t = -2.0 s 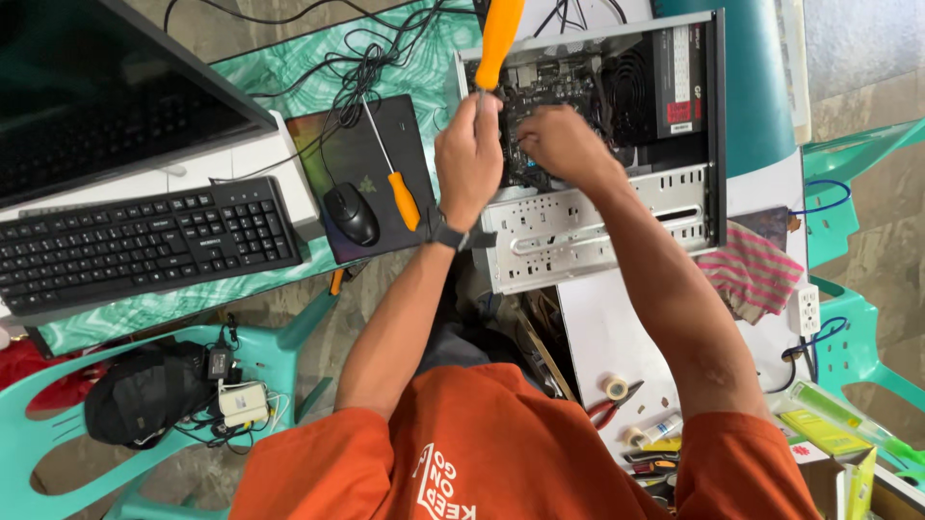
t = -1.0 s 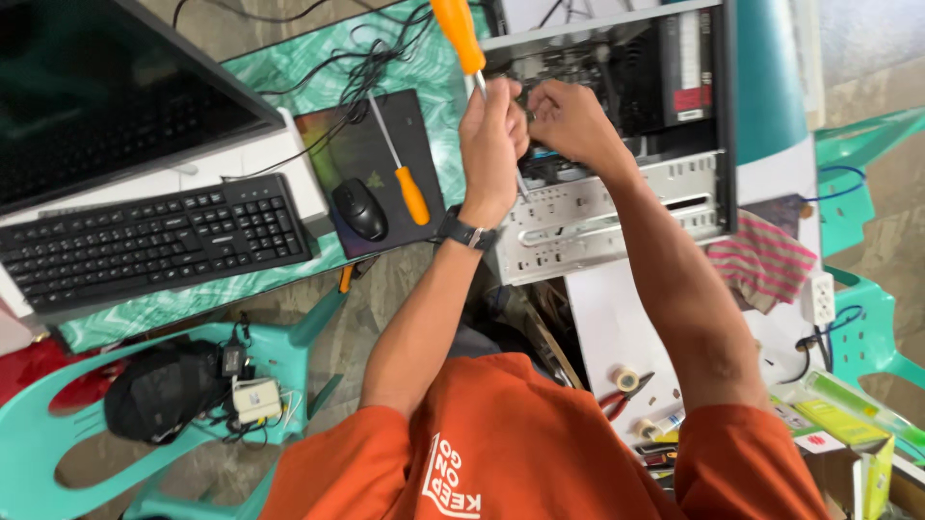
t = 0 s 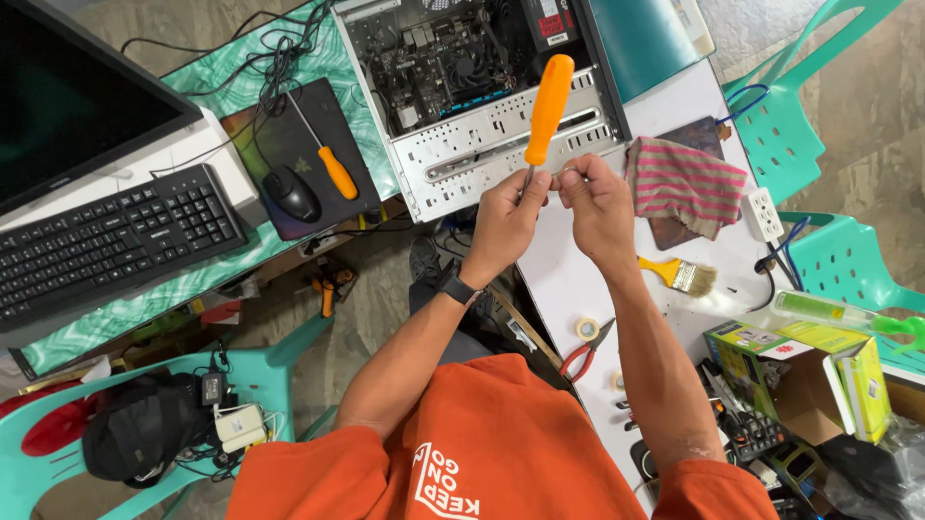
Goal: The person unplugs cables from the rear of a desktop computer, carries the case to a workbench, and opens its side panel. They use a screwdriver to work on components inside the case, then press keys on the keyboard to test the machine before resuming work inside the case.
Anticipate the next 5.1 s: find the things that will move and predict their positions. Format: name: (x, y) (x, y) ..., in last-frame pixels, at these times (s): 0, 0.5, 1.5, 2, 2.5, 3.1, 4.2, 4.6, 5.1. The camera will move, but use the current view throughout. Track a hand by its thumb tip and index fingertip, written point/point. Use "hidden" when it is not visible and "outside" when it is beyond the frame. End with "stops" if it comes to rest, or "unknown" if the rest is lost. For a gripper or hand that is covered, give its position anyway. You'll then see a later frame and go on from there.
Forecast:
large orange-handled screwdriver: (541, 140) (520, 154) (419, 81) (334, 42) (336, 54) stops
small silver coin battery: (555, 179) (545, 192) (451, 120) (430, 74) hidden hidden hidden hidden hidden
left hand: (543, 177)/(552, 190) (529, 189)/(539, 195) (431, 118)/(441, 109) (353, 71)/(347, 63) (368, 72)/(357, 72) stops
right hand: (566, 171)/(564, 179) (570, 161)/(573, 199) (462, 129)/(456, 113) (432, 63)/(433, 69) (407, 77)/(402, 77) (405, 90)/(405, 90) (394, 79)/(403, 83) stops

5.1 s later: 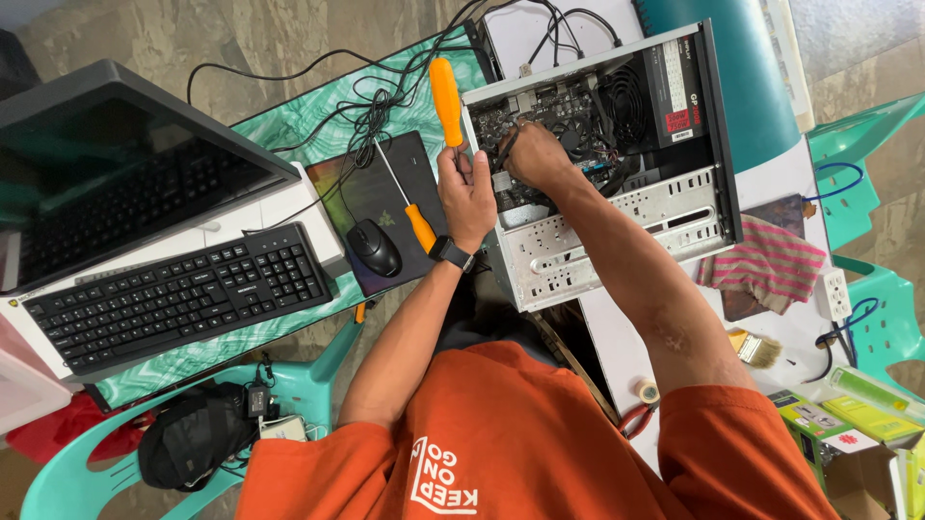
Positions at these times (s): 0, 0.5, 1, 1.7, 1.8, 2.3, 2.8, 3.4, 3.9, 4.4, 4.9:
large orange-handled screwdriver: (451, 130) (449, 134) (460, 146) (463, 140) stops
left hand: (481, 154)/(467, 144) (480, 155)/(464, 154) (481, 155)/(465, 136) (479, 150)/(454, 116) (479, 150)/(454, 116) (478, 149)/(454, 117) (477, 147)/(453, 114) (479, 146)/(458, 117) (478, 148)/(465, 127) stops

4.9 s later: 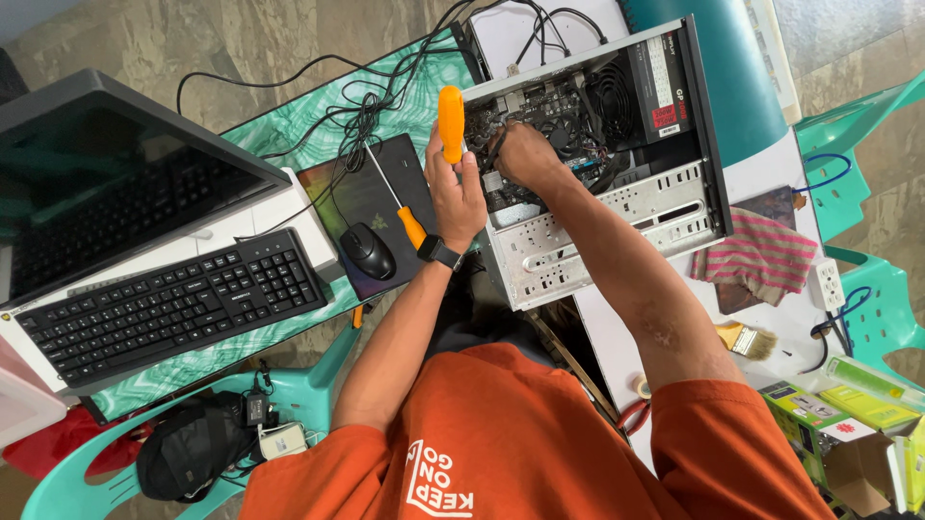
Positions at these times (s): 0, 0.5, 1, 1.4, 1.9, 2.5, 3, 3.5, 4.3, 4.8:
large orange-handled screwdriver: (452, 146) (454, 145) (453, 147) (454, 150) (455, 151) (453, 152) (456, 153) (453, 152) (460, 152) (579, 148)
left hand: (470, 154)/(457, 138) (472, 153)/(458, 134) (470, 157)/(462, 146) (471, 160)/(463, 146) (473, 162)/(465, 150) (471, 164)/(460, 144) (473, 163)/(463, 147) (472, 163)/(462, 149) (476, 164)/(460, 138) (551, 172)/(547, 152)
right hand: (491, 147)/(491, 145) (492, 148)/(494, 145) (493, 150)/(495, 146) (496, 154)/(491, 154) (502, 129)/(500, 125) (502, 151)/(487, 149) (494, 154)/(476, 152) (493, 133)/(497, 137) (496, 153)/(501, 149) (562, 153)/(554, 136)

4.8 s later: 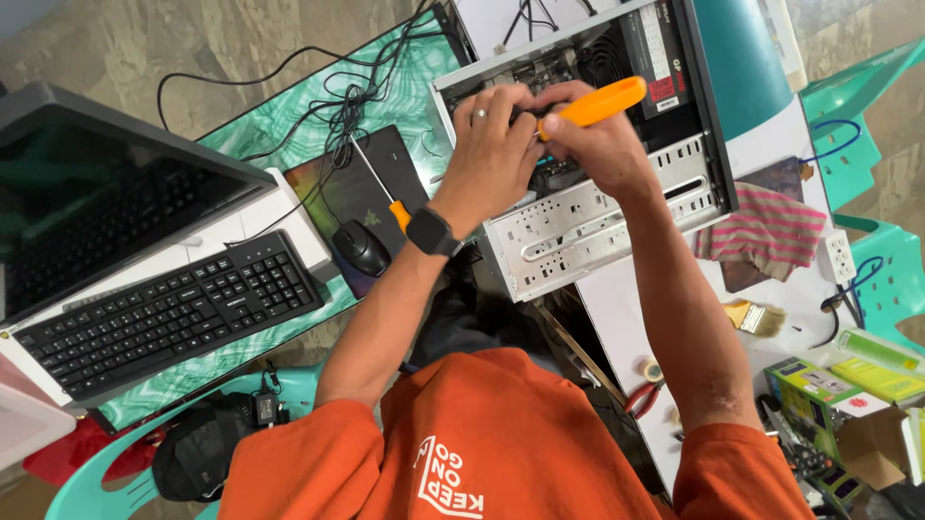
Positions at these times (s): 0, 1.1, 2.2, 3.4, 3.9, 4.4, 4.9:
large orange-handled screwdriver: (567, 118) (696, 144) (675, 73) (677, 63) (660, 70) (602, 209) (426, 340)
left hand: (539, 146)/(533, 125) (484, 114)/(505, 99) (483, 115)/(503, 102) (472, 117)/(483, 113) (404, 157)/(408, 149) (343, 311)/(347, 301) (358, 333)/(353, 323)
right hand: (550, 125)/(540, 107) (722, 123)/(701, 133) (630, 83)/(672, 57) (630, 83)/(667, 55) (633, 74)/(678, 50) (581, 231)/(584, 175) (418, 360)/(417, 333)

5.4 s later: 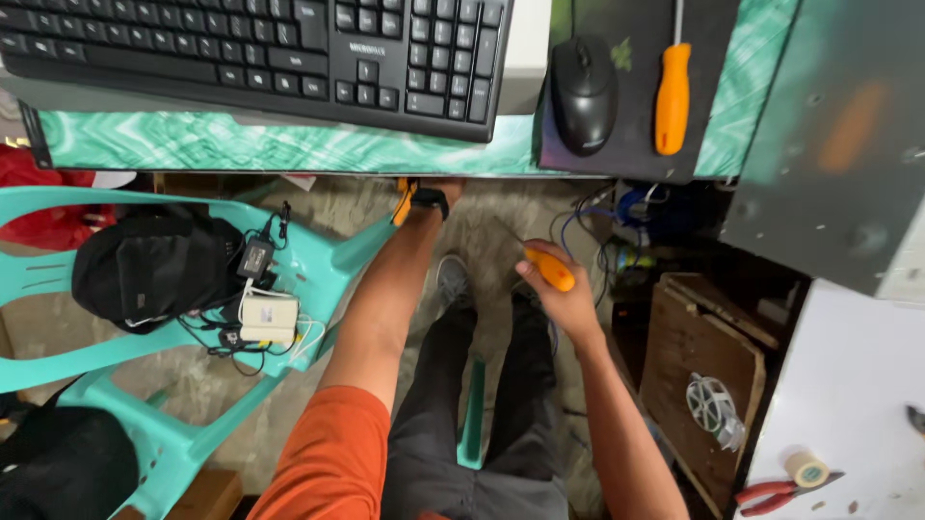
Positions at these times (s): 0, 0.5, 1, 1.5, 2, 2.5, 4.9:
large orange-handled screwdriver: (538, 260) (544, 259) (538, 256) (591, 269) outside outside outside
left hand: (478, 145)/(475, 131) (455, 152)/(450, 133) (471, 151)/(467, 141) (500, 224)/(502, 198) (748, 225)/(735, 225) outside unknown
right hand: (520, 266)/(529, 247) (523, 262)/(533, 244) (515, 262)/(527, 239) (576, 278)/(590, 260) outside outside outside

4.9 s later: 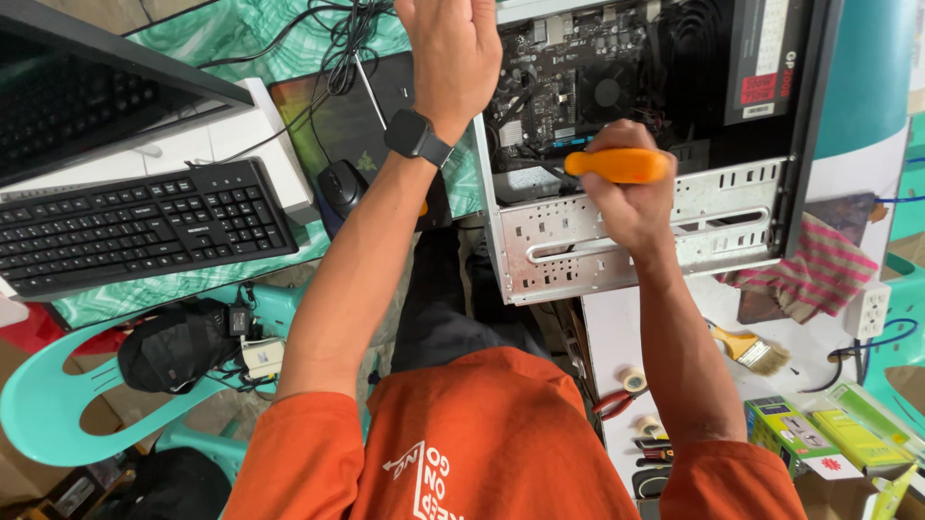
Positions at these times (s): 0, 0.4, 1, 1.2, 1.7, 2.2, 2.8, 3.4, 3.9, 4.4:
large orange-handled screwdriver: (593, 165) (815, 159) (812, 230) (719, 256) (869, 222) (850, 155) (827, 146) (832, 142) (605, 176) (492, 194)
right hand: (591, 178)/(595, 156) (789, 193)/(843, 169) (774, 219)/(810, 215) (708, 223)/(746, 214) (833, 219)/(874, 212) (800, 174)/(837, 158) (764, 174)/(809, 154) (767, 168)/(809, 142) (553, 217)/(577, 190) (471, 233)/(470, 211)

